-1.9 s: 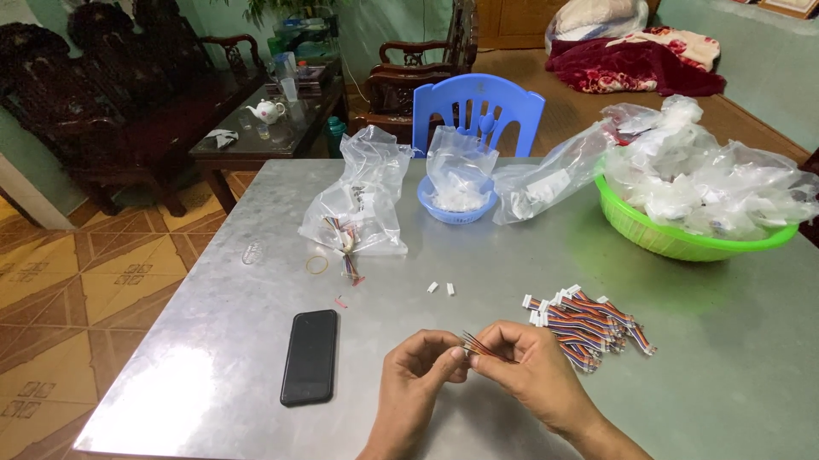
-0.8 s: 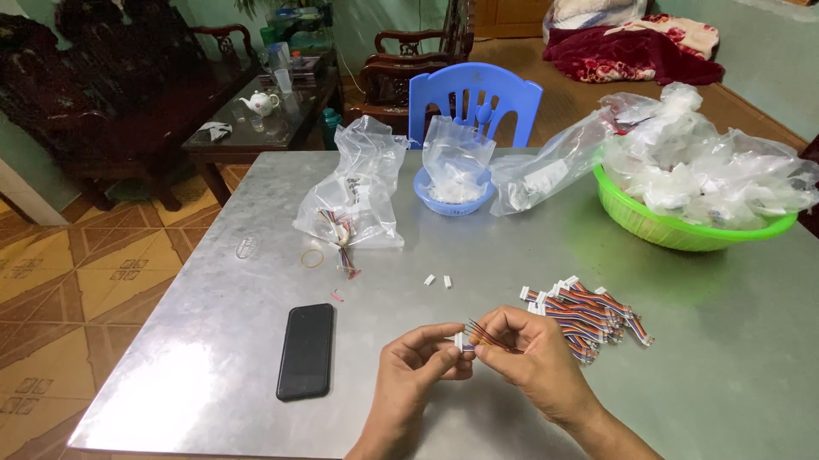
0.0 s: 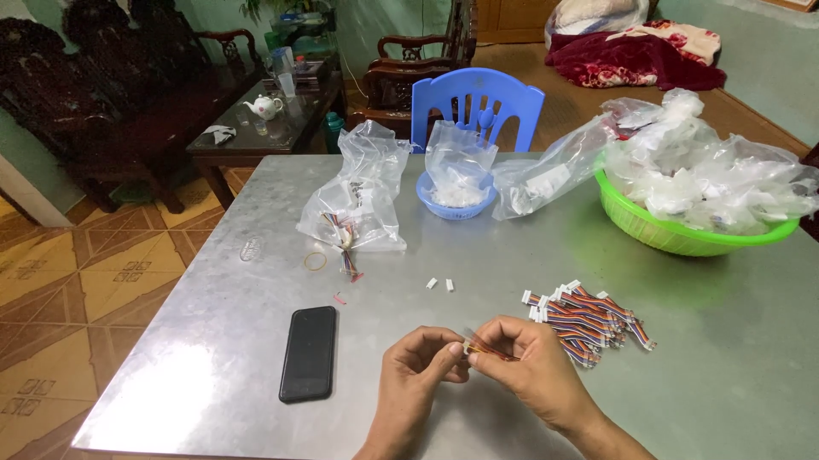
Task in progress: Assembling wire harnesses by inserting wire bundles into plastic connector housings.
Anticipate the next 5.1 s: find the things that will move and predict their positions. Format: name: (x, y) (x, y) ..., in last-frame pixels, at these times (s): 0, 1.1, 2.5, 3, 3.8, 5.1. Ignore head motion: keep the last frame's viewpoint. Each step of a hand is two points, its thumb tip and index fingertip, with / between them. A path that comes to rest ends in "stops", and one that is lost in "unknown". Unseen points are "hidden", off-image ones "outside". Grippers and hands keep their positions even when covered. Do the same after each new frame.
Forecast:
right hand: (468, 355)/(475, 360) (480, 348)/(493, 359) (469, 358)/(479, 363) (483, 351)/(491, 357) (475, 348)/(476, 356) (482, 350)/(492, 359)

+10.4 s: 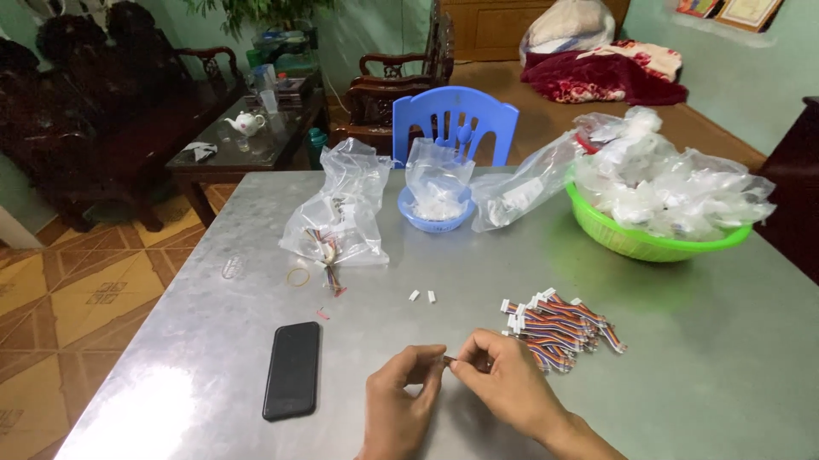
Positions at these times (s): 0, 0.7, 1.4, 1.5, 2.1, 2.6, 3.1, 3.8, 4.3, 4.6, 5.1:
pile of multicolored wire harnesses: (558, 328) (540, 329) (450, 339) (448, 340) (430, 335) (426, 334) (427, 334) (450, 328) (436, 331) stops
left hand: (438, 366)/(445, 354) (433, 362)/(433, 338) (436, 366)/(431, 330) (414, 349)/(421, 333) (400, 341)/(404, 330) (278, 405)/(275, 360) (297, 398)/(276, 354) (414, 321)/(423, 312) (415, 342)/(416, 293) (416, 326)/(415, 310) (408, 330)/(406, 296)
right hand: (453, 365)/(463, 375) (525, 360)/(549, 296) (469, 351)/(449, 321) (475, 337)/(459, 318) (449, 332)/(432, 309) (449, 334)/(434, 307) (450, 338)/(437, 307) (478, 317)/(468, 306) (460, 332)/(460, 306) (457, 328)/(448, 305) (469, 327)/(456, 318)

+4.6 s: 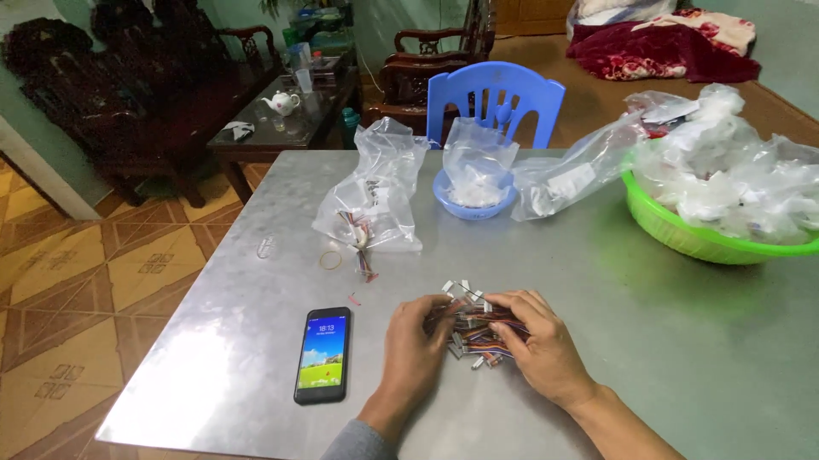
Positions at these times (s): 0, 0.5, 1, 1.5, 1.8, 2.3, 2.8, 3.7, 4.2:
left hand: (450, 318)/(450, 301) (442, 322)/(441, 287) (453, 329)/(458, 294) (447, 317)/(453, 298) (448, 316)/(446, 296) (443, 318)/(452, 299) (476, 328)/(472, 303) (462, 316)/(473, 307) (458, 344)/(464, 335)
right hand: (495, 324)/(486, 299) (508, 323)/(494, 313) (502, 325)/(492, 315) (509, 317)/(497, 302) (518, 305)/(506, 291) (525, 300)/(510, 289) (514, 311)/(494, 296) (490, 368)/(489, 316) (513, 319)/(515, 320)

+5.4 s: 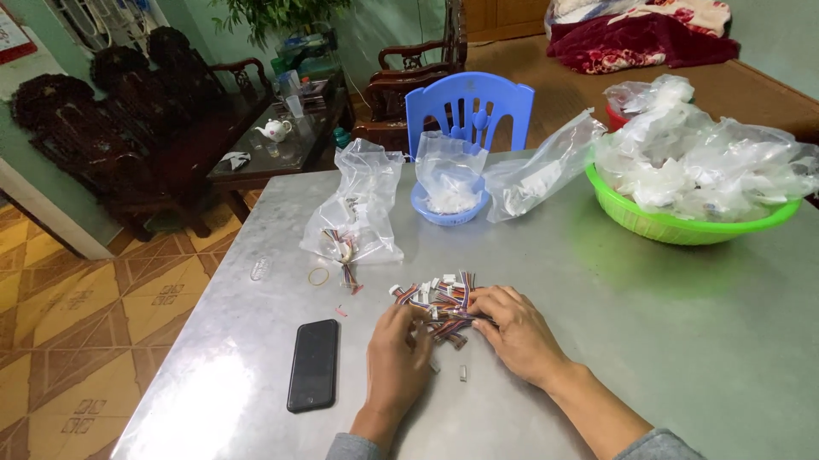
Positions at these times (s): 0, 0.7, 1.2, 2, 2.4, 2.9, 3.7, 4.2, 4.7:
multicolored wire bundle: hidden hidden hidden hidden hidden (485, 282) (488, 286) (455, 331) (468, 343)
left hand: (420, 330)/(429, 324) (430, 360)/(424, 335) (431, 347)/(426, 339) (408, 336)/(412, 327) (424, 342)/(427, 338) (426, 398)/(419, 370) (478, 385)/(475, 358) (465, 361)/(460, 356) (467, 366)/(466, 371)
right hand: (476, 321)/(471, 315) (478, 322)/(470, 313) (478, 322)/(470, 313) (481, 326)/(469, 309) (461, 332)/(463, 328) (497, 293)/(501, 300) (497, 305)/(491, 305) (462, 352)/(469, 359) (464, 354)/(470, 362)

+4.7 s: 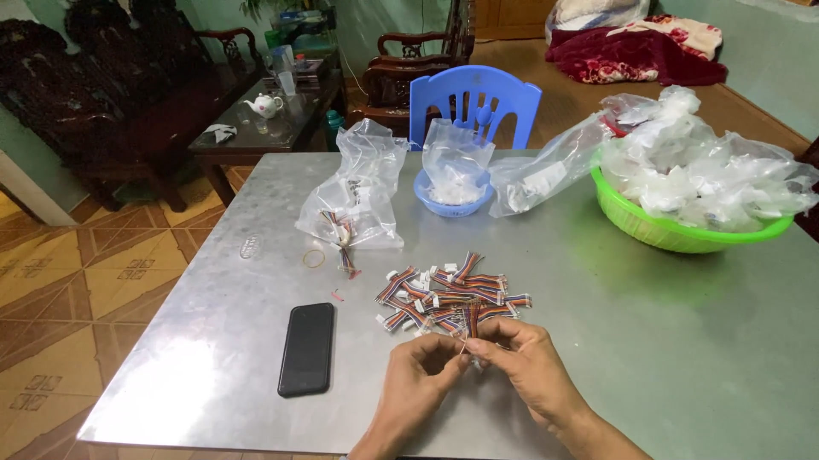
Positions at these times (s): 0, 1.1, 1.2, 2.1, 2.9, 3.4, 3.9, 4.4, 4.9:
multicolored wire bundle: (471, 332) (487, 339) (489, 338) (475, 326) (497, 327) (505, 323) (503, 330) (507, 324) (487, 331)
white plastic connector housing: hidden hidden hidden hidden hidden hidden (462, 366) (441, 336) (440, 330)
left hand: (469, 355)/(467, 359) (483, 365)/(475, 373) (484, 368)/(479, 373) (464, 343)/(466, 352) (472, 362)/(473, 355) (468, 372)/(468, 346) (471, 374)/(474, 368) (441, 335)/(440, 330) (443, 330)/(442, 321)
right hand: (467, 343)/(473, 351) (482, 327)/(489, 330) (485, 323)/(499, 332) (468, 338)/(474, 349) (489, 316)/(486, 318) (498, 313)/(494, 312) (488, 320)/(491, 325) (493, 322)/(494, 323) (471, 343)/(474, 346)

